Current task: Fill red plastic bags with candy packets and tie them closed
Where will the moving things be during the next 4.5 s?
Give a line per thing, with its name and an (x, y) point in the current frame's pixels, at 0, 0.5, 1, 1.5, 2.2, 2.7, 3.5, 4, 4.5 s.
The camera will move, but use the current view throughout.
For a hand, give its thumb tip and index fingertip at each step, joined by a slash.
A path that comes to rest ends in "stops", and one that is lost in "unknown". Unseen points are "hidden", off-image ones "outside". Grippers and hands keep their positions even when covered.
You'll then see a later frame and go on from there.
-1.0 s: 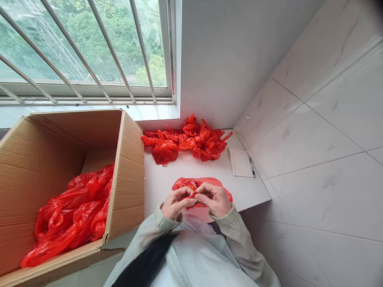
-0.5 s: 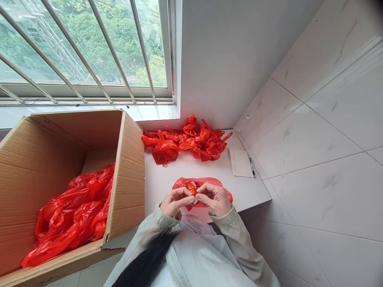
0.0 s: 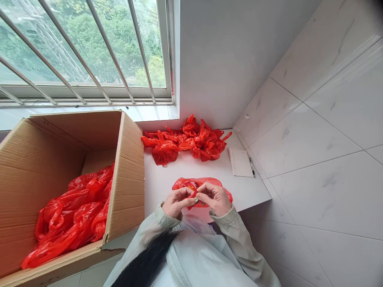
small red candy packet: (194, 196) (197, 195) (197, 196) (198, 201) (205, 198) hidden hidden hidden hidden
left hand: (198, 199)/(195, 201) (199, 201)/(196, 199) (196, 197)/(197, 198) (196, 199)/(197, 199) (182, 196)/(179, 194) (179, 199)/(175, 194) (183, 187)/(181, 191) (182, 191)/(175, 196) (175, 201)/(172, 174)
right hand: (196, 195)/(195, 197) (198, 194)/(198, 195) (199, 194)/(199, 195) (199, 196)/(200, 201) (206, 194)/(210, 201) unknown

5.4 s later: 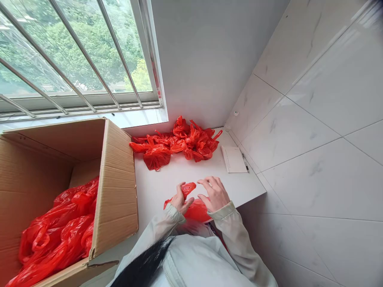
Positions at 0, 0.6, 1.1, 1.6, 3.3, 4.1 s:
red plastic bag: (191, 206) (195, 210) (193, 204) (193, 194) (185, 209) (189, 212)
left hand: (191, 198)/(184, 184) (183, 200)/(182, 191) (173, 192)/(183, 193) (177, 205)/(171, 187) unknown

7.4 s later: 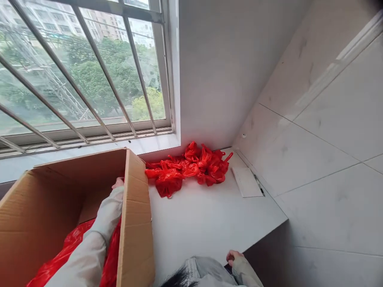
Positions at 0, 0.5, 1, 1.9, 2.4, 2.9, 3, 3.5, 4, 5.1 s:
red plastic bag: hidden hidden (204, 179) (217, 216) (219, 219) (219, 221) (220, 219) (218, 220) (221, 221) (220, 216)
right hand: (231, 265)/(229, 263) (219, 210)/(212, 204) (205, 195)/(201, 189) (227, 218)/(225, 214) (242, 219)/(237, 216) (231, 220)/(227, 215) (235, 219)/(231, 214) (236, 211)/(236, 215) (252, 205)/(247, 206) (244, 234)/(239, 206)

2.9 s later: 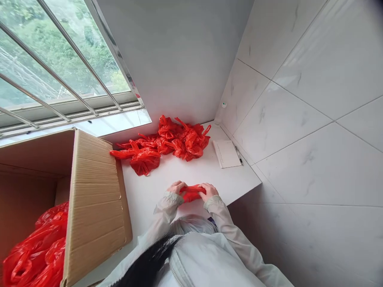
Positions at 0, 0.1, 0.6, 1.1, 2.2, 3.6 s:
left hand: (186, 191)/(188, 190) (184, 187)/(184, 189) (172, 194)/(170, 191) (161, 204)/(167, 205) (157, 213)/(164, 211) (168, 188)/(162, 187)
right hand: (201, 192)/(197, 188) (204, 190)/(200, 187) (202, 185)/(203, 188) (216, 178)/(213, 179) (210, 203)/(208, 179) (216, 187)/(214, 180)

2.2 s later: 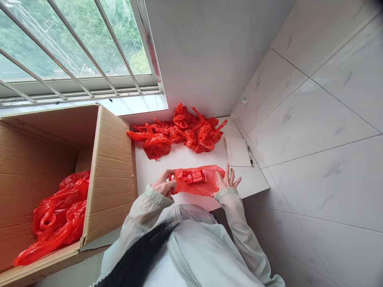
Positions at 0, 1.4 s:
left hand: (165, 195)/(171, 195) (178, 174)/(172, 173)
right hand: (215, 196)/(216, 174) (223, 182)/(222, 175)

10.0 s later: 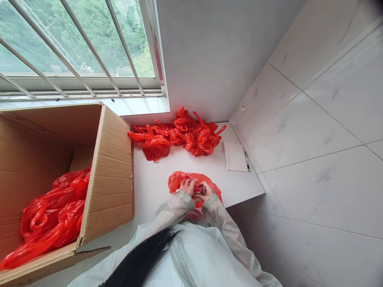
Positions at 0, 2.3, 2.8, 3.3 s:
red and white candy packet: (199, 190) (194, 197) (192, 195) (194, 183)
right hand: (193, 196)/(197, 189) (196, 194)/(200, 195) (196, 188)/(196, 184) (190, 186)/(189, 188)

